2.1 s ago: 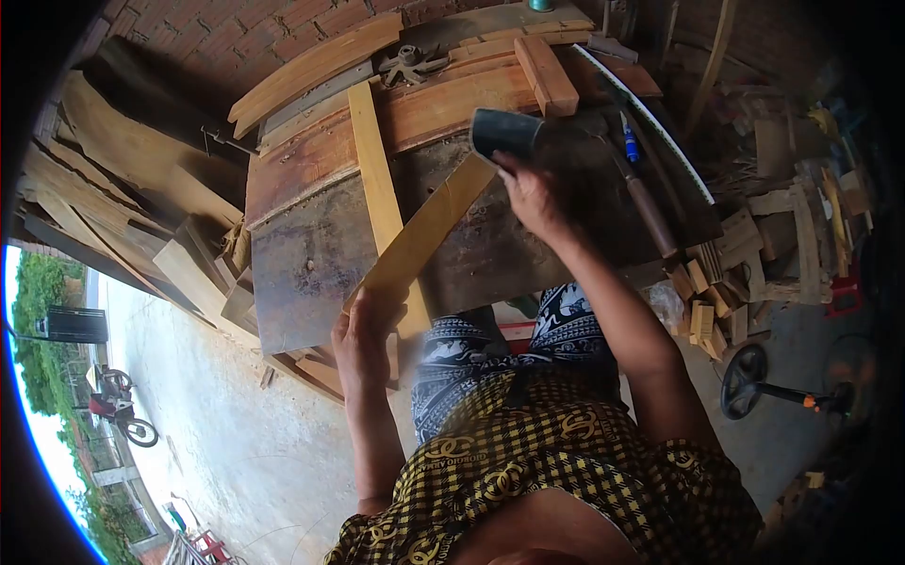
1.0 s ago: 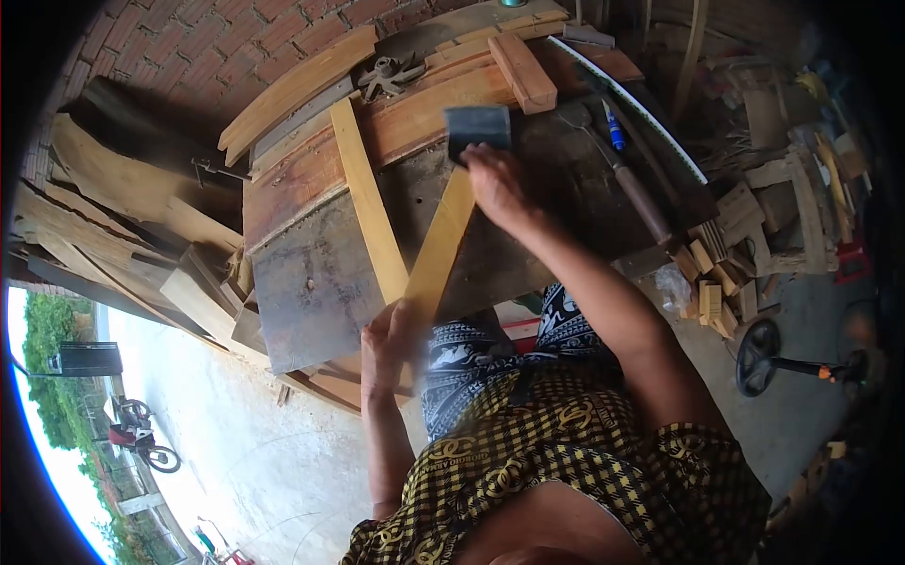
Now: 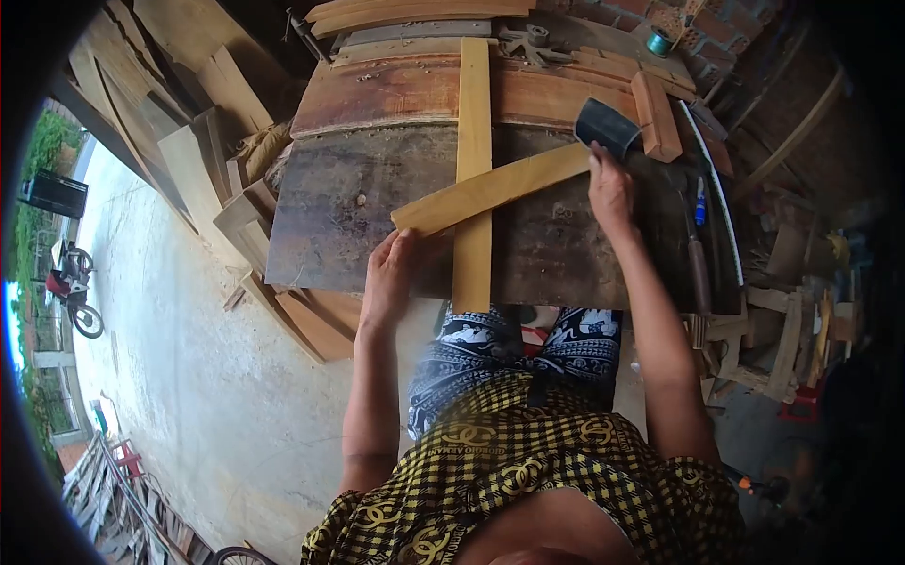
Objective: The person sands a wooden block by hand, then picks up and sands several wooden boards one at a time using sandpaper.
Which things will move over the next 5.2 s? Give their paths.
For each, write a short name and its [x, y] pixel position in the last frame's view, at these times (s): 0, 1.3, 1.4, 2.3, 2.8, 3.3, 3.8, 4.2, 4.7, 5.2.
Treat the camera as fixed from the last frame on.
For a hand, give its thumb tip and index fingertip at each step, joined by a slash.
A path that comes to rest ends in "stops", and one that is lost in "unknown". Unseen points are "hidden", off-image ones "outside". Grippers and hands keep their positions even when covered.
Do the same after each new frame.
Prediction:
short yellow wooden board: [495, 186] [536, 228] [536, 233] [592, 268] [592, 270] [600, 254] [594, 260] [595, 272] [607, 248] [595, 199]
dark folded sandpaper: [607, 129] [630, 153] [626, 152] [639, 171] [633, 163] [591, 292] [595, 243] [638, 169] [659, 167] [604, 131]
left hand: [405, 231]/[424, 225] [451, 267]/[462, 284] [450, 277]/[463, 298] [555, 341]/[572, 347] [547, 310]/[583, 320] [547, 314]/[576, 322] [555, 321]/[587, 326] [554, 318]/[589, 327] [560, 320]/[596, 333] [587, 301]/[581, 263]
right hand: [592, 158]/[589, 147] [623, 188]/[620, 171] [621, 190]/[618, 173] [625, 204]/[623, 187] [607, 186]/[620, 172] [564, 326]/[573, 304] [568, 281]/[577, 255] [607, 176]/[614, 177] [630, 190]/[631, 169] [581, 157]/[580, 146]

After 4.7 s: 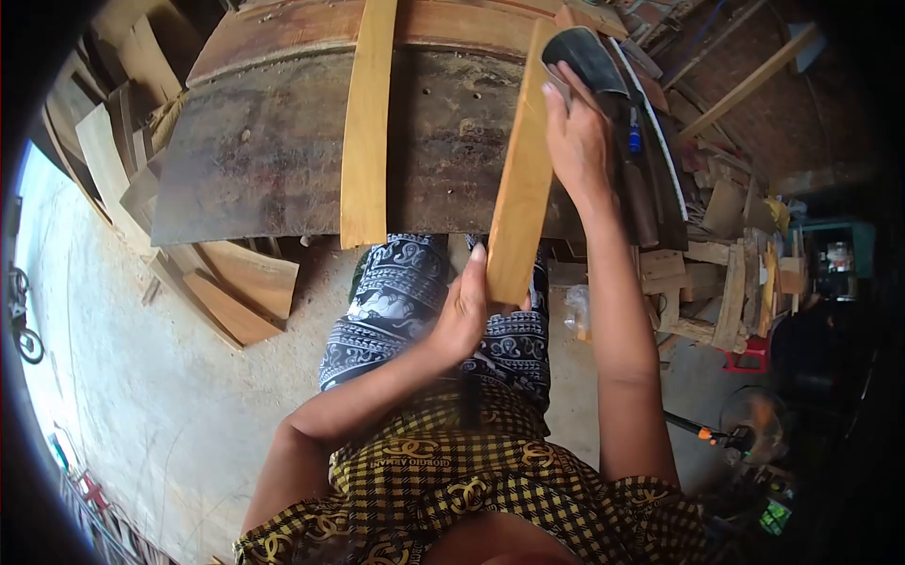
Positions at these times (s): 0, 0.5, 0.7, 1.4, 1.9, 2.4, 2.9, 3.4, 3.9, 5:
short yellow wooden board: [527, 162] [510, 115] [510, 116] [512, 76] [515, 68] stops
dark folded sandpaper: [585, 64] [520, 44] [520, 45] [525, 46] [525, 48] outside [524, 42] [519, 43] outside [525, 76]
left hand: [473, 247]/[521, 264] [507, 223]/[495, 178] [501, 220]/[479, 161] [496, 203]/[490, 174] [508, 165]/[481, 116] [507, 160]/[487, 117] [505, 160]/[487, 114] [505, 160]/[484, 112] [505, 158]/[491, 110] [513, 161]/[500, 115]
right hand: [551, 87]/[551, 70] [493, 69]/[493, 63] [491, 71]/[492, 62] [487, 65]/[495, 63] [491, 72]/[497, 66] [493, 11]/[497, 12] [505, 65]/[507, 58] [501, 77]/[502, 60] outside [502, 104]/[507, 78]

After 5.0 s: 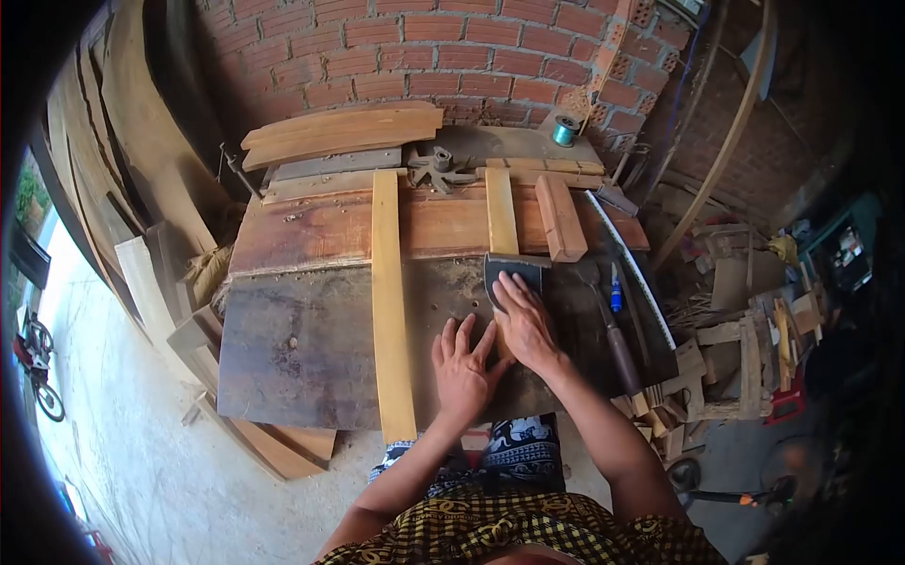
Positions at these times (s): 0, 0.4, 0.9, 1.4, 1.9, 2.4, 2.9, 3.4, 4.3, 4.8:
dark folded sandpaper: [512, 280] [500, 173] [525, 297] [503, 188] [506, 211] [516, 297] [504, 173] [530, 332] [496, 180] [517, 331]
right hand: [496, 310]/[498, 284] [473, 186]/[476, 179] [504, 331]/[506, 306] [480, 219]/[484, 201] [488, 235]/[488, 221] [505, 331]/[501, 307] [483, 194]/[483, 187] [514, 362]/[510, 342] [485, 200]/[483, 191] [507, 360]/[501, 339]

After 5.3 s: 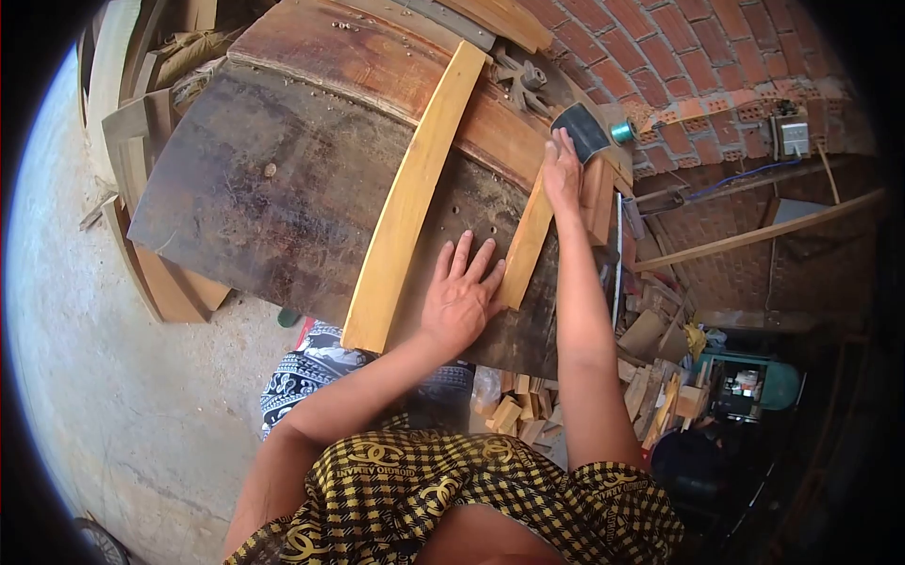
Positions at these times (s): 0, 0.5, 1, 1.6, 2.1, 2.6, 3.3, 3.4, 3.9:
dark folded sandpaper: [580, 133] [563, 195] [545, 221] [580, 137] [550, 223] [542, 251] [579, 169] [545, 258] [581, 132]
right hand: [553, 142]/[557, 134] [539, 216]/[540, 196] [521, 245]/[525, 223] [552, 150]/[554, 137] [530, 241]/[529, 220] [518, 278]/[520, 253] [549, 187]/[551, 172] [520, 284]/[526, 260] [553, 137]/[555, 127]

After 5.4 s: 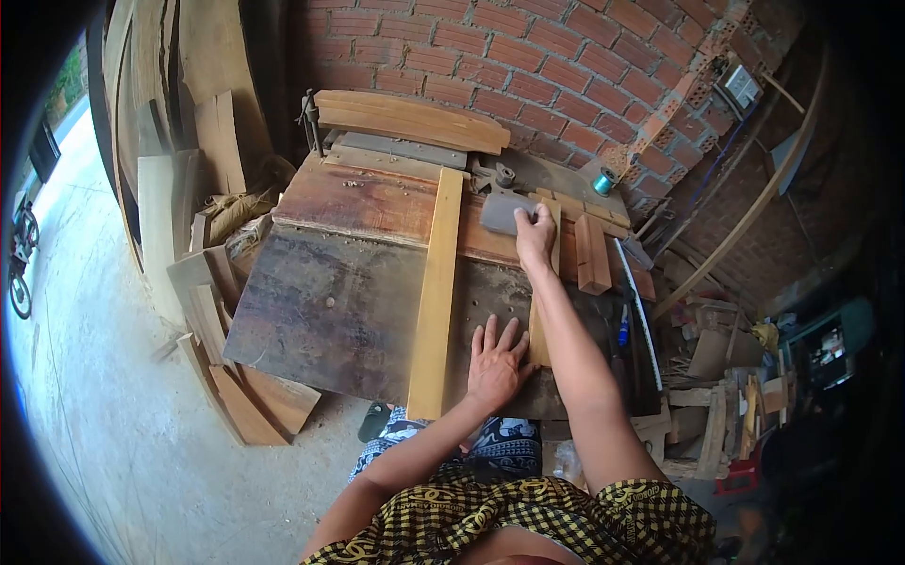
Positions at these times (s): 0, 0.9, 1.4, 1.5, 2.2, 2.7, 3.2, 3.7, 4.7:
dark folded sandpaper: [508, 213] [560, 306] [564, 219] [565, 233] [558, 233] [564, 260] [560, 258] [560, 216] [555, 216]
left hand: [533, 365]/[527, 333] [532, 364]/[526, 334] [536, 363]/[528, 334] [535, 365]/[528, 334] [537, 365]/[528, 334] [536, 364]/[527, 333] [538, 367]/[531, 330] [541, 366]/[543, 331] [546, 376]/[547, 340]
right hand: [514, 210]/[521, 212] [533, 319]/[541, 293] [540, 218]/[543, 208] [540, 236]/[545, 224] [537, 241]/[541, 227] [543, 275]/[546, 254] [538, 274]/[538, 256] [537, 218]/[541, 206] [531, 227]/[536, 212]

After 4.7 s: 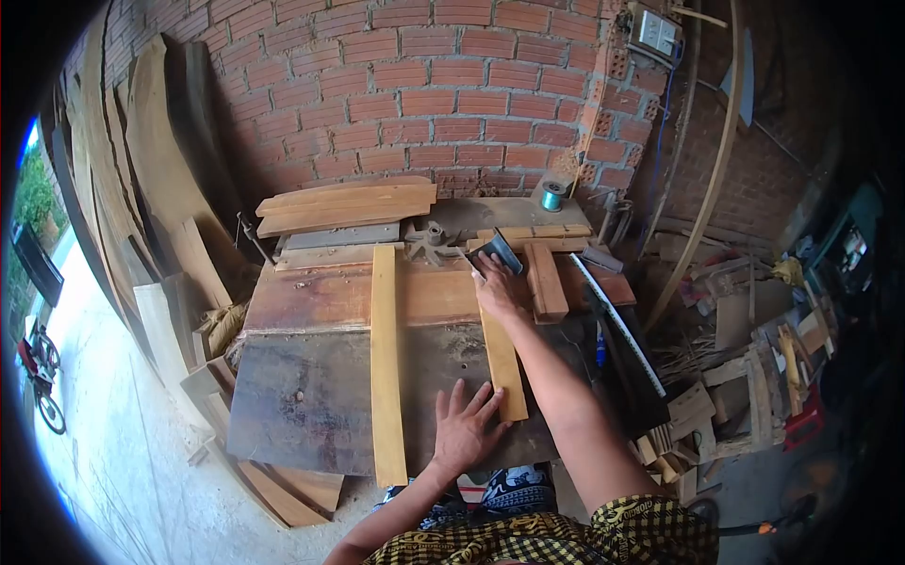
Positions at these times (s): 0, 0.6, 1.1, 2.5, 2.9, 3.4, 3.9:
dark folded sandpaper: [493, 256] [499, 334] [493, 256] [496, 256] [511, 375] [491, 264] [497, 301]
left hand: [508, 424]/[501, 388] [503, 417]/[494, 383] [501, 415]/[493, 381] [498, 415]/[484, 379] stops
right hand: [472, 275]/[474, 258] [485, 360]/[487, 333] [478, 277]/[480, 256] [473, 272]/[478, 257] [496, 404]/[496, 376] [472, 283]/[475, 265] [480, 315]/[483, 294]

